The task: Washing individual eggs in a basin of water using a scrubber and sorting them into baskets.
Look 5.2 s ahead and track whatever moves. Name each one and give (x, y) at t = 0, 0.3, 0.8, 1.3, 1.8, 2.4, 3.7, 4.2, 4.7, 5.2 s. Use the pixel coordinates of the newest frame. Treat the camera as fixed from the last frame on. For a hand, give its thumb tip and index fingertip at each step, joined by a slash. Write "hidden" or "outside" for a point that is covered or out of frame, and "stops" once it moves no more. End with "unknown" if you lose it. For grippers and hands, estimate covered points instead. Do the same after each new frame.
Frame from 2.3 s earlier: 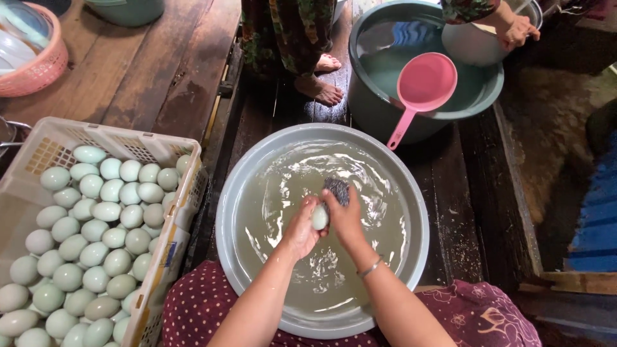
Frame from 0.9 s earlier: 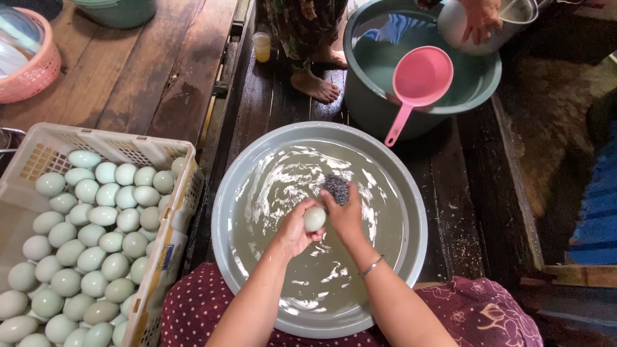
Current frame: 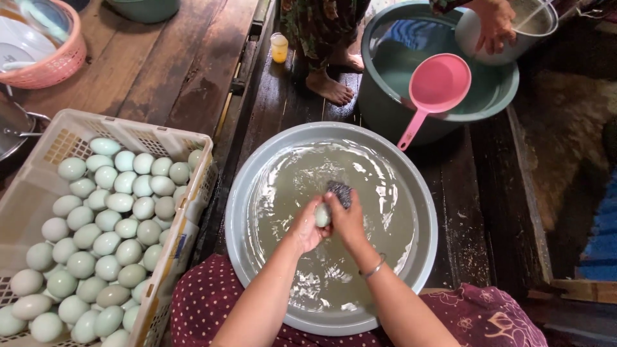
pale duck egg: (321, 215) (324, 218) (324, 220) (321, 215) (323, 213) (324, 213) hidden (327, 215) (327, 211) (314, 195)
left hand: (322, 194)/(332, 205) (325, 199)/(328, 204) (333, 205)/(328, 205) (305, 188)/(322, 200) (315, 197)/(325, 199) (323, 195)/(329, 205) (317, 195)/(327, 200) (322, 198)/(331, 205) (329, 202)/(327, 203) (320, 199)/(311, 187)
right hand: (318, 197)/(327, 195) (324, 194)/(334, 193) (330, 205)/(348, 198) (324, 199)/(334, 193) (334, 194)/(350, 193) (325, 192)/(333, 197) (316, 200)/(329, 192) (330, 189)/(339, 191) (334, 199)/(351, 188) (334, 204)/(350, 192)

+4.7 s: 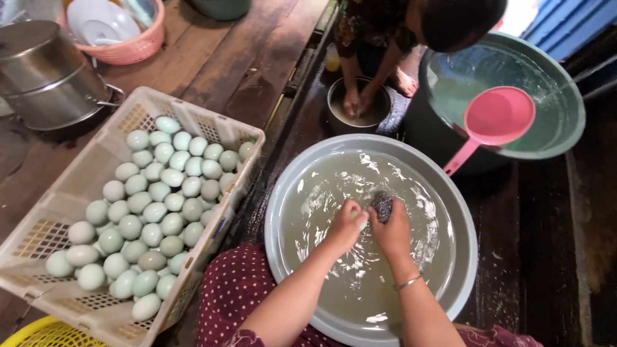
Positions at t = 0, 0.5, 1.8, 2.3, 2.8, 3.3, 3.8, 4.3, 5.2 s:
steel wool scrubber: (382, 205) (380, 210) (377, 216) (383, 216) (377, 225) (385, 213) (382, 203) (381, 210) (377, 213)
pale duck egg: (361, 221) (353, 202) (231, 146) stops
pale blue-green duck egg: hidden hidden hidden hidden hidden (351, 219) (360, 230) (357, 227) (353, 221)
left hand: (364, 213)/(361, 213) (358, 208)/(351, 195) (285, 158)/(286, 154) (341, 296)/(354, 279) (327, 298)/(324, 290) (350, 206)/(359, 208) (361, 206)/(365, 214) (357, 209)/(360, 213) (352, 200)/(356, 214)
right hand: (370, 210)/(388, 203) (368, 216)/(385, 207) (371, 225)/(384, 213) (378, 229)/(385, 213) (373, 238)/(377, 229) (370, 220)/(386, 212) (365, 203)/(372, 203) (357, 207)/(382, 204) (363, 219)/(380, 209)

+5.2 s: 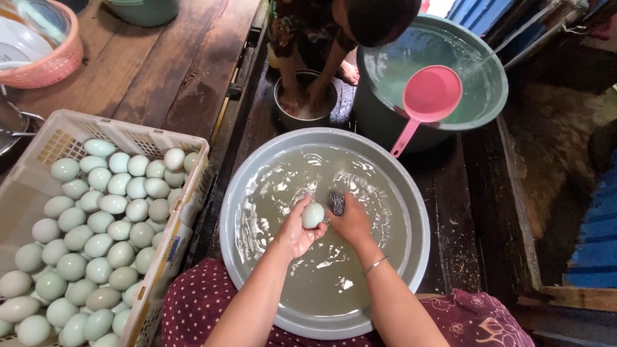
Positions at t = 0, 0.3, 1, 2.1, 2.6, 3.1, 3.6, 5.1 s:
steel wool scrubber: (336, 202) (315, 212) (336, 199) (340, 200) (338, 195) (327, 206) (337, 202) (324, 211)
left hand: (308, 194)/(315, 207) (295, 194)/(314, 203) (312, 195)/(324, 209) stops
right hand: (323, 210)/(339, 197) (307, 215)/(321, 200) (317, 201)/(329, 198) (322, 204)/(338, 199) (327, 199)/(334, 201) (319, 201)/(330, 201) (324, 206)/(342, 203) (329, 196)/(348, 197)

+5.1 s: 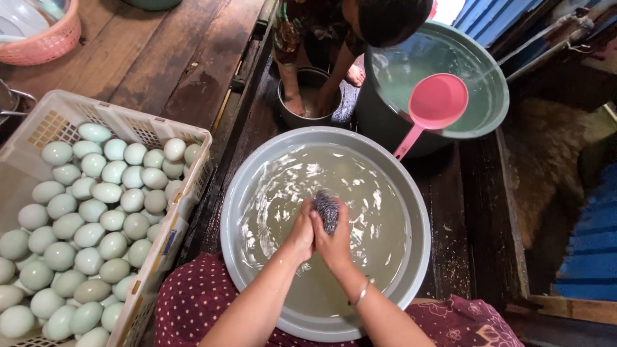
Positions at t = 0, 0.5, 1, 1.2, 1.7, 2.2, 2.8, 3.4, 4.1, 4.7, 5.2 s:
steel wool scrubber: (327, 210) (340, 200) (331, 202) (339, 201) (330, 204) (330, 203) (338, 204) (327, 207) (339, 200) stops
left hand: (313, 194)/(326, 208) (311, 192)/(326, 207) (311, 190)/(327, 202) (312, 192)/(326, 205) (313, 192)/(327, 204) (313, 194)/(325, 206) (305, 185)/(312, 196) (314, 195)/(316, 203) (317, 195)/(323, 205) (325, 206)/(308, 202) (306, 199)/(310, 201)
right hand: (333, 196)/(351, 198) (326, 207)/(347, 192) (324, 201)/(331, 200) (323, 200)/(335, 198) (312, 207)/(327, 201) (315, 205)/(329, 203) (326, 206)/(343, 201) (319, 203)/(332, 202) (321, 200)/(348, 196) (326, 210)/(345, 193) (322, 212)/(338, 190)

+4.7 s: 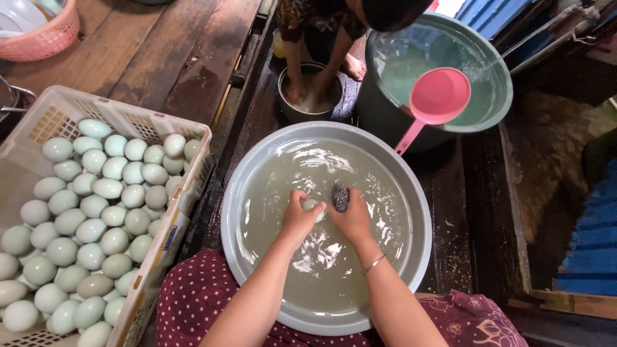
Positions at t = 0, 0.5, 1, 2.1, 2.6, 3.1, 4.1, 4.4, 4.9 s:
left hand: (325, 203)/(308, 199) (305, 196)/(310, 198) (323, 209)/(321, 204) (325, 208)/(324, 206) (329, 212)/(323, 209) (322, 208)/(321, 207) (314, 199)/(317, 205) (306, 193)/(311, 196) (311, 188)/(323, 194)
right hand: (325, 207)/(345, 190) (322, 209)/(338, 187) (319, 221)/(332, 189) (320, 216)/(335, 187) (325, 213)/(334, 185) (328, 213)/(338, 185) (326, 209)/(332, 193) (336, 219)/(345, 197) (320, 197)/(330, 190)

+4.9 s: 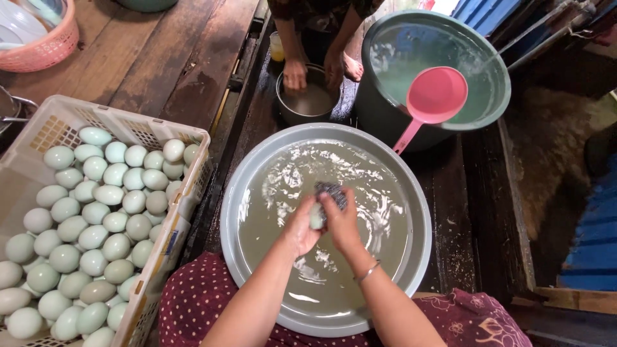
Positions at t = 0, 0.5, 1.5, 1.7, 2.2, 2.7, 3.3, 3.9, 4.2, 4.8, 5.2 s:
steel wool scrubber: (330, 196) (327, 202) (332, 208) (337, 198) (331, 201) (341, 194) (322, 205) (322, 206) (343, 193) stops
left hand: (312, 189)/(324, 195) (317, 194)/(324, 200) (318, 202)/(316, 205) (306, 194)/(313, 199) (317, 197)/(318, 201) (319, 200)/(320, 202) (310, 195)/(319, 200) (313, 192)/(320, 199) (316, 197)/(321, 198) (318, 195)/(321, 203) (320, 196)/(325, 206)
right hand: (320, 197)/(331, 191) (321, 202)/(334, 195) (329, 219)/(338, 200) (324, 201)/(332, 199) (319, 203)/(327, 200) (328, 196)/(340, 195) (309, 204)/(322, 201) (312, 203)/(326, 202) (328, 192)/(342, 193) (324, 197)/(332, 199) (326, 195)/(335, 198)

